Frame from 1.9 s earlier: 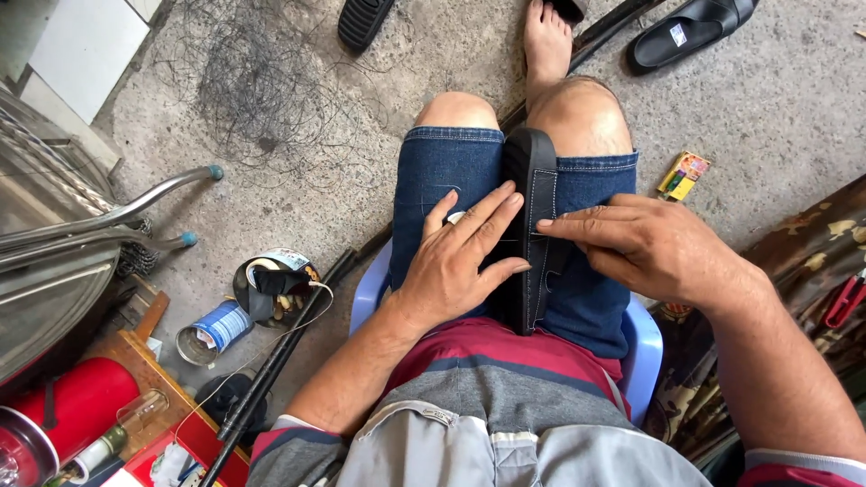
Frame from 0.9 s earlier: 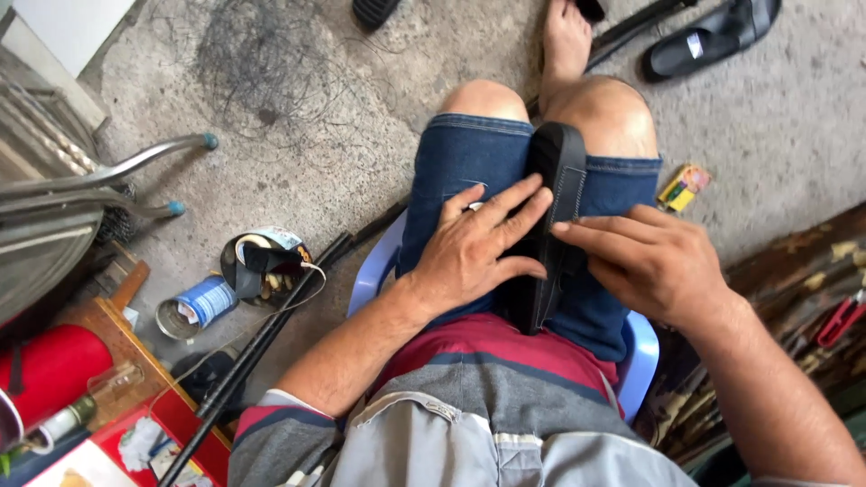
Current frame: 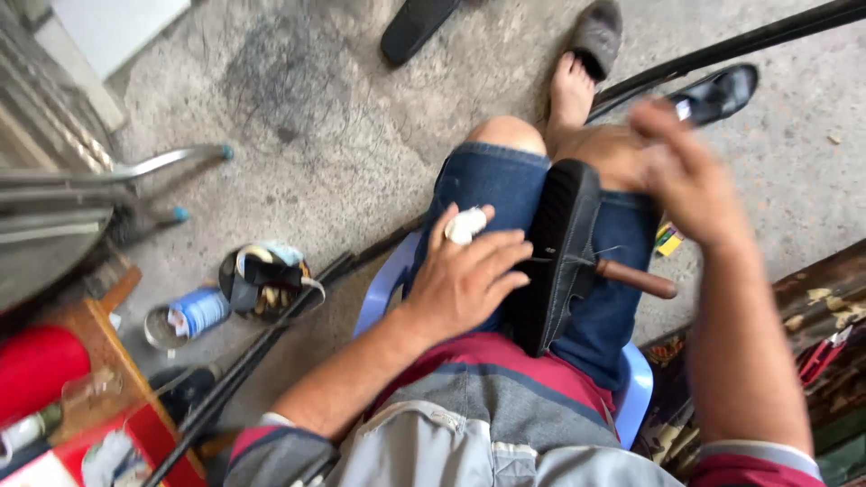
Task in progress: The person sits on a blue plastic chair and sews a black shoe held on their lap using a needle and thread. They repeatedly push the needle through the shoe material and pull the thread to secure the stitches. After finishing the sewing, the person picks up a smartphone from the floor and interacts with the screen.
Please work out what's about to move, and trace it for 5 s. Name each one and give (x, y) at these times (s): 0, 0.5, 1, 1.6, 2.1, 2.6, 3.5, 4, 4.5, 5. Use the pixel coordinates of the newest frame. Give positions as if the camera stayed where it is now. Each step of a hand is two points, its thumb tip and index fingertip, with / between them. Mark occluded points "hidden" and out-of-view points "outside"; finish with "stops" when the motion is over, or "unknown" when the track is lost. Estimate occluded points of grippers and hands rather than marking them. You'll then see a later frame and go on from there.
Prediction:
wooden-handled sewing awl: (625, 275) (625, 275) (586, 274) (616, 280) (644, 286) (621, 277) (796, 262) (618, 287) (629, 270) (655, 262)
thin sewing thread: (541, 260) (523, 279) (546, 265) (584, 271) (619, 277) (588, 282) (602, 280) (590, 280) (590, 259) (596, 265)
left hand: (525, 278)/(529, 251) (486, 298)/(488, 297) (536, 262)/(542, 249) (540, 271)/(591, 226) (585, 291)/(592, 249) (573, 287)/(578, 279) (543, 289)/(550, 256) (532, 287)/(544, 287) (556, 287)/(562, 225) (483, 243)/(500, 218)
right hand: (659, 159)/(636, 122) (704, 192)/(699, 186) (586, 286)/(581, 267) (606, 299)/(586, 248) (657, 301)/(636, 244) (594, 283)/(590, 244) (748, 246)/(773, 217) (620, 280)/(618, 274) (608, 257)/(610, 246) (638, 292)/(631, 247)

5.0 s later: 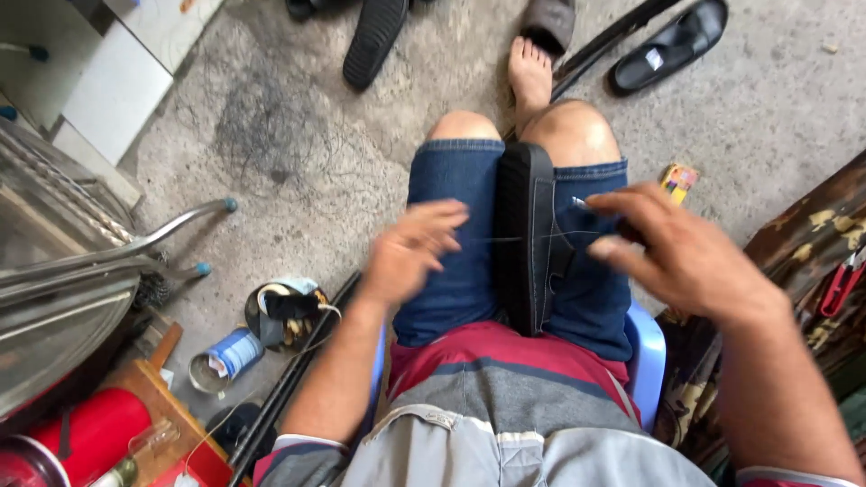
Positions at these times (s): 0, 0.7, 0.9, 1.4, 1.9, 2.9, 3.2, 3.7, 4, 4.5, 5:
wooden-handled sewing awl: (616, 221) hidden hidden hidden (550, 231) (537, 224) (549, 229) (557, 229) (622, 229) (609, 218) (562, 238)
thin sewing thread: (555, 235) (517, 236) (515, 237) (512, 238) (509, 239) (500, 249) (521, 231) (554, 233) (576, 234) (559, 219) (549, 238)
left hand: (446, 237)/(457, 209) (528, 258)/(521, 200) (527, 259)/(520, 197) (528, 261)/(521, 195) (532, 264)/(526, 194) (473, 266)/(476, 265) (507, 238)/(510, 221) (509, 239)/(530, 180) (527, 241)/(531, 184) (546, 225)/(549, 211) (535, 250)/(539, 242)
right hand: (597, 254)/(584, 210) (582, 238)/(546, 221) (583, 237)/(546, 220) (583, 244)/(546, 220) (567, 237)/(544, 227) (552, 236)/(536, 219) (561, 235)/(541, 209) (574, 247)/(544, 201) (631, 241)/(607, 190) (571, 232)/(576, 162) (562, 237)/(558, 224)

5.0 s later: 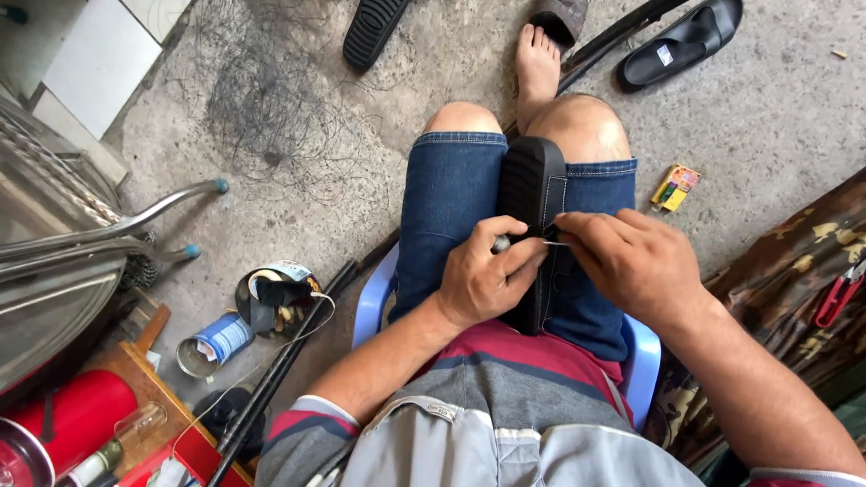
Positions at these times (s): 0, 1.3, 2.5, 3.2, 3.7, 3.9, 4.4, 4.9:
wooden-handled sewing awl: (566, 245) (623, 266) (595, 238) (608, 242) hidden hidden hidden (550, 233)
thin sewing thread: (552, 243) (563, 244) (551, 230) (497, 238) (520, 233) (519, 234) (512, 237) (504, 241)
left hand: (537, 256)/(542, 247) (534, 260)/(538, 251) (514, 255)/(503, 204) (415, 211)/(407, 190) (531, 256)/(530, 190) (531, 257)/(529, 189) (533, 256)/(530, 189) (531, 262)/(524, 194)
right hand: (566, 244)/(562, 230) (600, 276)/(602, 267) (562, 231)/(561, 218) (613, 254)/(578, 230) (593, 235)/(553, 215) (592, 235)/(552, 218) (578, 244)/(550, 219) (575, 236)/(550, 235)

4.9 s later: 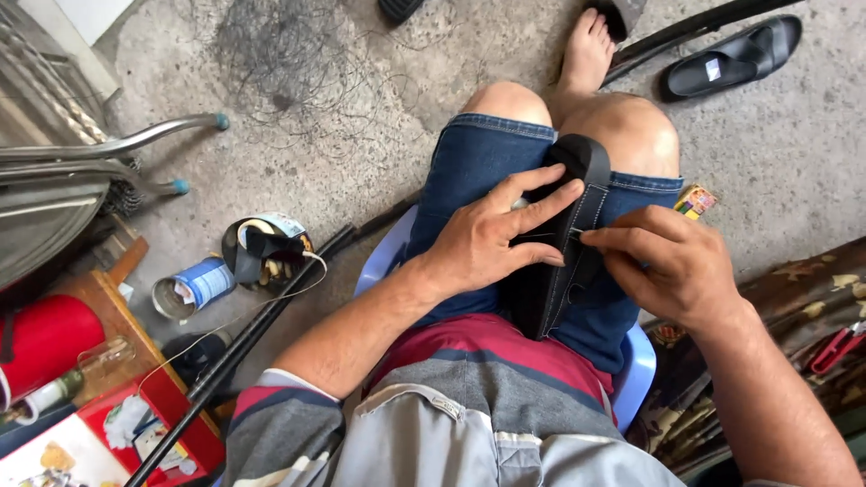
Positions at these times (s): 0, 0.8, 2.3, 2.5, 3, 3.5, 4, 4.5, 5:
black sandal with white stitching: (560, 238) (566, 235) (574, 249) (574, 245) (572, 241) (566, 245) (583, 258) (569, 250) (573, 242)
wooden-handled sewing awl: (587, 235) (591, 228) (698, 263) (656, 235) (684, 236) (662, 253) (649, 249) (647, 254) hidden
thin sewing thread: (539, 235) (528, 245) (624, 240) (597, 232) (605, 234) (607, 235) (562, 234) (564, 232) (568, 223)
left hand: (560, 262)/(575, 190) (487, 269)/(493, 265) (601, 241)/(604, 227) (581, 232)/(584, 224) (564, 252)/(576, 248) (535, 245)/(543, 221) (544, 260)/(568, 210) (537, 234)/(559, 207) (567, 246)/(585, 183)
right hand: (612, 243)/(588, 238) (600, 238)/(592, 221) (641, 278)/(680, 180) (613, 235)/(627, 169) (632, 241)/(653, 212) (652, 242)/(656, 204) (610, 231)/(613, 218) (611, 257)/(614, 223) (636, 242)/(601, 215)

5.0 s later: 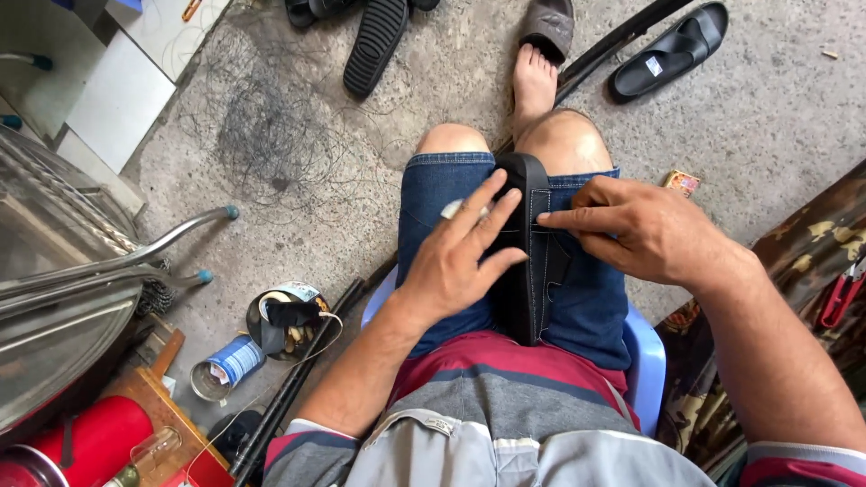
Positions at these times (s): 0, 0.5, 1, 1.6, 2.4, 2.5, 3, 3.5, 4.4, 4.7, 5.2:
wooden-handled sewing awl: hidden hidden hidden (533, 228) (546, 230) (546, 229) (638, 220) (609, 222) (719, 184) (579, 226) (583, 215)
thin sewing thread: (511, 231) hidden hidden (492, 237) (507, 226) (518, 227) (583, 250) (551, 233) (557, 239) (554, 234) (511, 225)
left hand: (520, 252)/(513, 194) (522, 253)/(519, 192) (524, 251)/(515, 192) (516, 254)/(498, 193) (497, 235)/(486, 201) (510, 241)/(498, 205) (525, 248)/(536, 189) (541, 230)/(541, 221) (521, 252)/(521, 229) (494, 248)/(499, 231) (526, 268)/(512, 197)
right hand: (579, 235)/(539, 218) (582, 233)/(538, 218) (563, 232)/(534, 219) (543, 229)/(535, 218) (555, 233)/(534, 201) (555, 235)/(536, 202) (629, 237)/(601, 174) (572, 248)/(575, 160) (662, 194)/(666, 162) (575, 225)/(569, 213) (554, 206)/(557, 196)

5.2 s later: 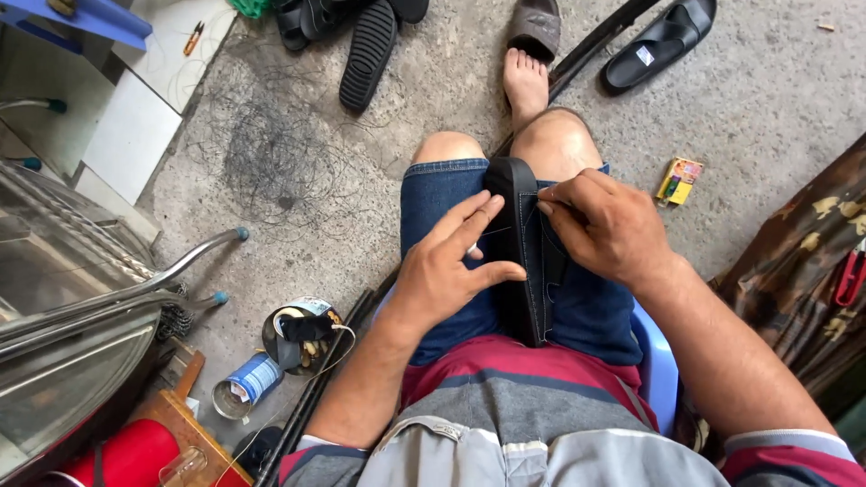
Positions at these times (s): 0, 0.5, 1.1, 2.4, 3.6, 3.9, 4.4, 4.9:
wooden-handled sewing awl: (574, 214) hidden hidden hidden (535, 218) (540, 220) (616, 213) (567, 213)
thin sewing thread: (503, 229) (501, 239) (506, 232) hidden (502, 218) (524, 222) (565, 232) (528, 208)
left hand: (520, 269)/(501, 201) (485, 243)/(492, 214) (520, 247)/(509, 188) (514, 245)/(499, 193) (492, 228)/(481, 203) (493, 235)/(512, 177) (542, 240)/(535, 199) (520, 216)/(520, 206)
right hand: (545, 206)/(547, 197) (547, 224)/(547, 217) (573, 224)/(533, 211) (550, 223)/(522, 217) (549, 220)/(527, 201) (556, 225)/(526, 190) (611, 220)/(575, 182) (548, 229)/(538, 160)

